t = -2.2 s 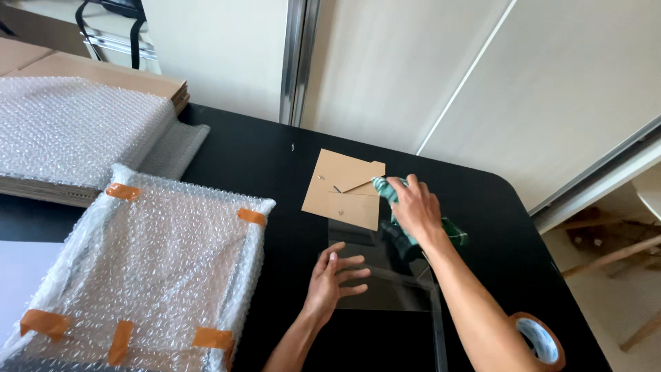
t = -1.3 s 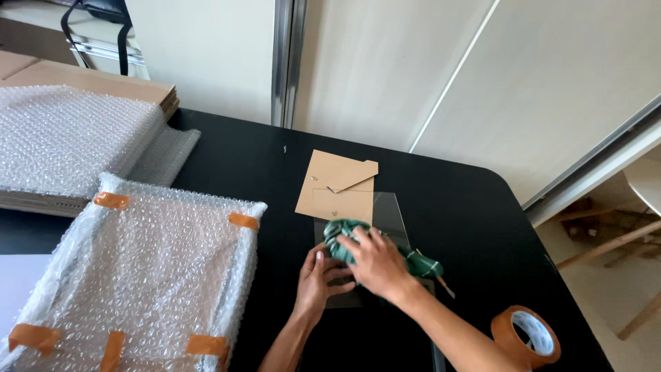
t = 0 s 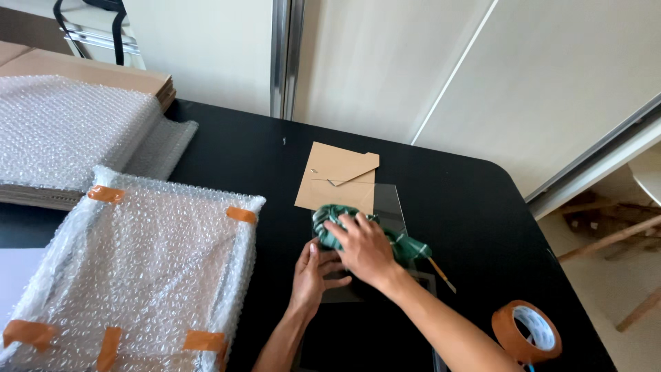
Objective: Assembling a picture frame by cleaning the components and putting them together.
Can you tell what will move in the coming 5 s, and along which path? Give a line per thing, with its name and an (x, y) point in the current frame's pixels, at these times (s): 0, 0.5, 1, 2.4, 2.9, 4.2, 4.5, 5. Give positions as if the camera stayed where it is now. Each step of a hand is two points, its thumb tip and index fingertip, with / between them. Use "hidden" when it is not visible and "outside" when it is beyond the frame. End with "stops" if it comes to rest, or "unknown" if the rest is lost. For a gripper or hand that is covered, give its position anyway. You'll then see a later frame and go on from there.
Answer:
green plaid cloth: (362, 234) (400, 229) (394, 259) (406, 257) (349, 235) (371, 237) (367, 278) (451, 283)
clear glass pane: (360, 243) (371, 249) (362, 240) (357, 241) (371, 249) (363, 245) (364, 235) (357, 227)
left hand: (315, 244)/(327, 238) (328, 249)/(341, 241) (320, 246)/(333, 238) (317, 249)/(332, 239) (327, 256)/(341, 247) (323, 252)/(337, 244) (318, 250)/(329, 238) (308, 245)/(323, 234)
right hand: (340, 245)/(327, 222) (379, 227)/(373, 205) (377, 264)/(367, 239) (390, 252)/(383, 229) (332, 247)/(318, 226) (356, 245)/(346, 223) (346, 292)/(329, 272) (451, 254)/(452, 250)

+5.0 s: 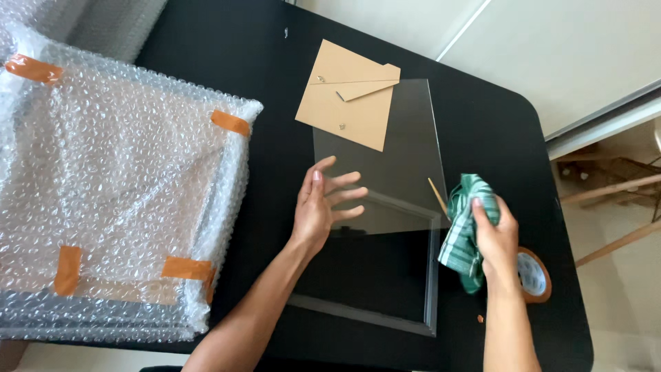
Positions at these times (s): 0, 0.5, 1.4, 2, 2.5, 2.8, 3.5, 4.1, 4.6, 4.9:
green plaid cloth: (468, 229) (440, 235) (414, 259) (404, 226) (406, 215) (408, 239) (385, 198) (366, 180) (406, 198) (379, 260)
clear glass pane: (379, 157) (412, 170) (389, 209) (389, 198) (381, 197) (382, 192) (382, 206) (376, 208) (370, 207) (369, 199)
left hand: (318, 172)/(336, 160) (346, 188)/(355, 196) (326, 180)/(347, 167) (326, 177)/(351, 165) (320, 178)/(342, 167) (319, 176)/(343, 163) (324, 181)/(344, 175) (319, 180)/(339, 174) (319, 180)/(343, 172) (311, 178)/(335, 162)
right hand: (477, 199)/(477, 194) (448, 235)/(473, 220) (380, 276)/(366, 268) (386, 236)/(362, 212) (382, 217)/(368, 195) (386, 243)/(364, 224) (362, 196)/(351, 169) (340, 172)/(332, 149) (385, 185)/(383, 160) (354, 251)/(336, 235)

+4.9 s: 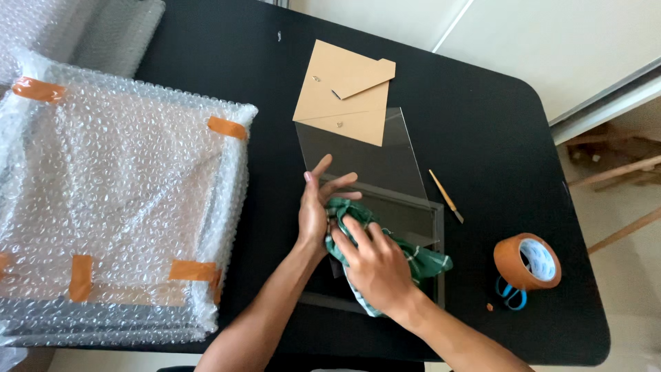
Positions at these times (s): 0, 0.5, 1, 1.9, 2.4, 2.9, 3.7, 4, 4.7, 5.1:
green plaid cloth: (380, 251) (521, 199) (518, 206) stops
clear glass pane: (367, 191) (382, 187) (408, 194) (423, 252) (404, 249) (396, 247) (396, 246) (399, 243) (414, 245) (423, 249)
gray picture frame: (372, 248) (372, 248) (372, 248) (377, 251) (385, 241) (387, 242) (392, 242) (393, 240) (408, 244) (423, 248)
left hand: (307, 174)/(331, 157) (314, 171)/(338, 151) (326, 189)/(338, 167) (375, 324)/(369, 324) (384, 300)/(376, 313) (314, 259)/(308, 238) (319, 260)/(308, 236) (320, 261)/(308, 239) (322, 260)/(314, 235) (321, 257)/(318, 243)
right hand: (355, 244)/(336, 229) (512, 181)/(520, 162) (470, 255)/(455, 238) (467, 260)/(458, 252) (448, 245)/(437, 237) (439, 235)/(430, 228) (438, 235)/(443, 227) (435, 249)/(445, 225) (430, 263)/(430, 245) (422, 266)/(423, 253)

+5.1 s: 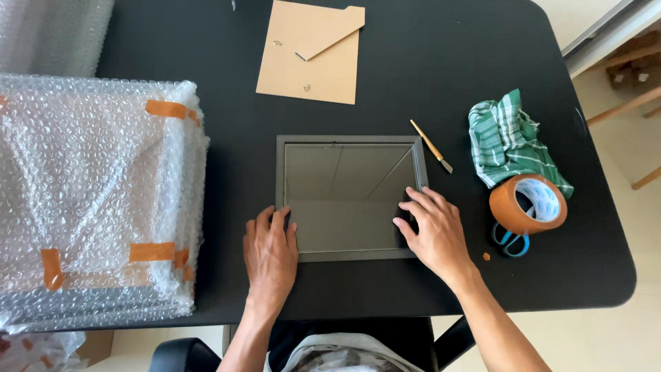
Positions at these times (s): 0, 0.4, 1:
left hand: (291, 226)/(287, 212) (291, 225)/(289, 215) (268, 245)/(262, 227)
right hand: (397, 221)/(400, 208) (397, 222)/(400, 206) (286, 225)/(274, 208)

